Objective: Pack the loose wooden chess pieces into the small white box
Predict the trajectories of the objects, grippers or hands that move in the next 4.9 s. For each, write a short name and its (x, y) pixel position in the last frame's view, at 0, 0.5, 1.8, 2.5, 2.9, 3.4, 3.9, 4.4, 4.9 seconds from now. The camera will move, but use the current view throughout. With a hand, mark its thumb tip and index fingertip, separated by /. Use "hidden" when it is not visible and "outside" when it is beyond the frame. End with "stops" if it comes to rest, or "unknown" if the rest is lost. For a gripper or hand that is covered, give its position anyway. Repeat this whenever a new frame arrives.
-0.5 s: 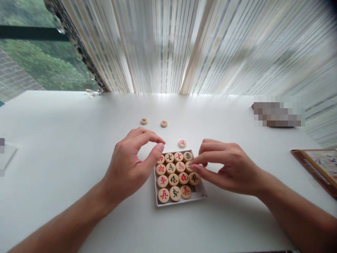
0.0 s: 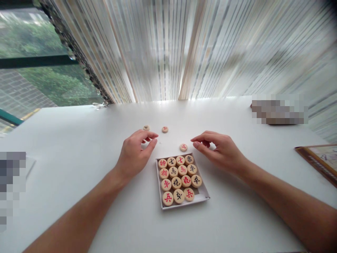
round wooden chess piece with red character: (183, 147) (183, 147) hidden (188, 159) (187, 160) (189, 164) (188, 160) (189, 164) (195, 171)
left hand: (156, 139)/(158, 137) (158, 139)/(169, 129) (158, 142)/(163, 135) (185, 164)/(184, 162) (185, 163)/(187, 165) (187, 168)/(192, 165) (187, 165)/(189, 154) (191, 173)/(193, 158) (192, 178)/(197, 170)
right hand: (195, 142)/(191, 143) (193, 143)/(191, 144) (196, 140)/(196, 136) (188, 164)/(186, 155) (188, 165)/(187, 159) (187, 169)/(190, 163) (190, 163)/(187, 153) (189, 175)/(186, 160) (188, 191)/(193, 172)

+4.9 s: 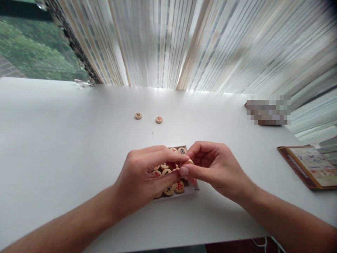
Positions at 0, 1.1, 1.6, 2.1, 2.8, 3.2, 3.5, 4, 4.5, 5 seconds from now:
round wooden chess piece with red character: (188, 164) (186, 162) (181, 161) (180, 154) (182, 157) (182, 164) (185, 168) (184, 167) (186, 169) (185, 162)
left hand: (184, 171)/(191, 164) (185, 172)/(191, 161) (178, 168)/(184, 158) (177, 161)/(182, 149) (180, 165)/(185, 154) (184, 173)/(191, 156) (186, 177)/(195, 165) (189, 180)/(192, 158) (188, 178)/(195, 162) (183, 171)/(189, 157)
right hand: (181, 186)/(187, 165) (180, 181)/(179, 166) (183, 166)/(172, 156) (184, 162)/(182, 151) (182, 163)/(177, 162) (178, 180)/(174, 171) (178, 185)/(185, 178) (185, 167)/(186, 177) (182, 180)/(190, 182) (183, 178)/(179, 170)

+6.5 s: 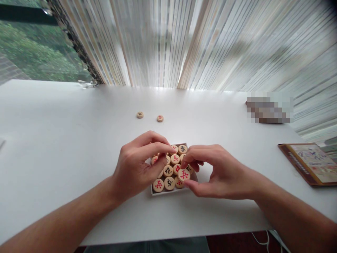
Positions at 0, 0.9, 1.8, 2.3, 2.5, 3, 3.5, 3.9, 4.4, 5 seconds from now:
round wooden chess piece with red character: (184, 175) (183, 180) (182, 180) stops
left hand: (164, 150)/(175, 153) (165, 151)/(176, 154) (165, 151)/(177, 155) (165, 151)/(176, 154) (165, 151)/(176, 154) (160, 146)/(171, 149) (134, 118)/(137, 111) (129, 120)/(130, 114) (134, 125)/(132, 111) (147, 125)/(157, 116)
right hand: (185, 181)/(186, 174) (186, 185)/(190, 186) (189, 181)/(182, 189) (187, 181)/(180, 189) (187, 180)/(179, 188) (191, 154)/(185, 159) (192, 133)/(192, 140) (191, 133)/(192, 140) (189, 136)/(189, 142) (187, 139)/(187, 144)

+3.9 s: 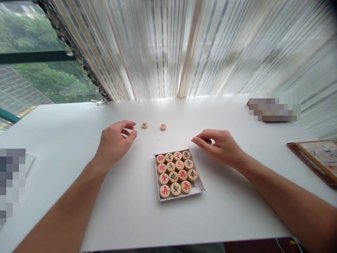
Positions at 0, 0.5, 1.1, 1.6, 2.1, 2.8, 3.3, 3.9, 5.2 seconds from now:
round wooden chess piece with red character: (163, 127) (163, 127) (162, 127) (156, 134) (154, 133) (178, 155) (184, 159) (185, 161) (184, 159)
left hand: (135, 131)/(136, 126) (140, 135)/(138, 122) (152, 134)/(161, 125) (158, 135)/(160, 133) (156, 136)/(157, 128) (184, 164)/(181, 146) (187, 165)/(186, 153) (189, 165)/(191, 159) (191, 169)/(189, 152)
right hand: (194, 139)/(195, 146) (192, 142)/(193, 148) (190, 145)/(191, 149) (190, 145)/(191, 149) (190, 146)/(190, 150) (185, 156)/(186, 163) (182, 163)/(188, 166) (183, 168)/(185, 165) (185, 172)/(182, 158)

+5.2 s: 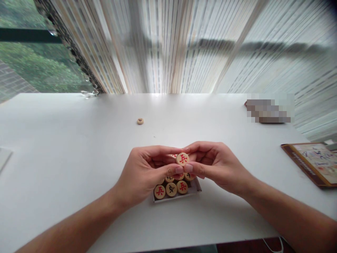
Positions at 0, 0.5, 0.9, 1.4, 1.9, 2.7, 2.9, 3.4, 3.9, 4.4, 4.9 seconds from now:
round wooden chess piece with red character: (183, 160) (190, 166) (186, 164) (188, 168) (187, 168) (184, 160) (185, 160) (186, 163) (189, 170) (190, 171) (187, 169)
left hand: (189, 171)/(187, 152) (190, 173)/(196, 164) (189, 176)/(196, 162) (187, 178)/(193, 165) (187, 178)/(192, 165) (186, 168)/(187, 153) (187, 170)/(188, 153) (187, 173)/(190, 157) (190, 179)/(191, 165) (187, 177)/(194, 169) (188, 177)/(189, 162)
right hand: (183, 173)/(179, 158) (183, 185)/(189, 170) (184, 172)/(186, 168) (182, 186)/(189, 173) (184, 175)/(185, 175) (185, 171)/(182, 157) (184, 170)/(182, 159) (183, 169)/(189, 179) (177, 187)/(190, 181) (178, 183)/(193, 183) (180, 184)/(188, 180)

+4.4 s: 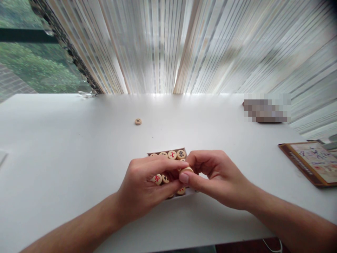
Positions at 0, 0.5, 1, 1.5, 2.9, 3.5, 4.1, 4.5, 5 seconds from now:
round wooden chess piece with red character: (186, 171) (183, 170) (184, 171) (184, 167) (194, 185) (192, 187) (190, 187) stops
left hand: (184, 178)/(191, 170) (185, 178)/(186, 163) (185, 177)/(188, 166) (183, 174)/(185, 163) (170, 165)/(178, 164) (171, 166)/(180, 165) (170, 166)/(179, 165) (171, 165)/(179, 164) (169, 163)/(177, 163)
right hand: (175, 184)/(190, 184) (176, 185)/(185, 181) (176, 178)/(189, 183) (181, 166)/(186, 178) (197, 193)/(196, 188) (196, 194)/(194, 190) (197, 189)/(194, 200) (198, 190)/(197, 203) (197, 185)/(210, 200)

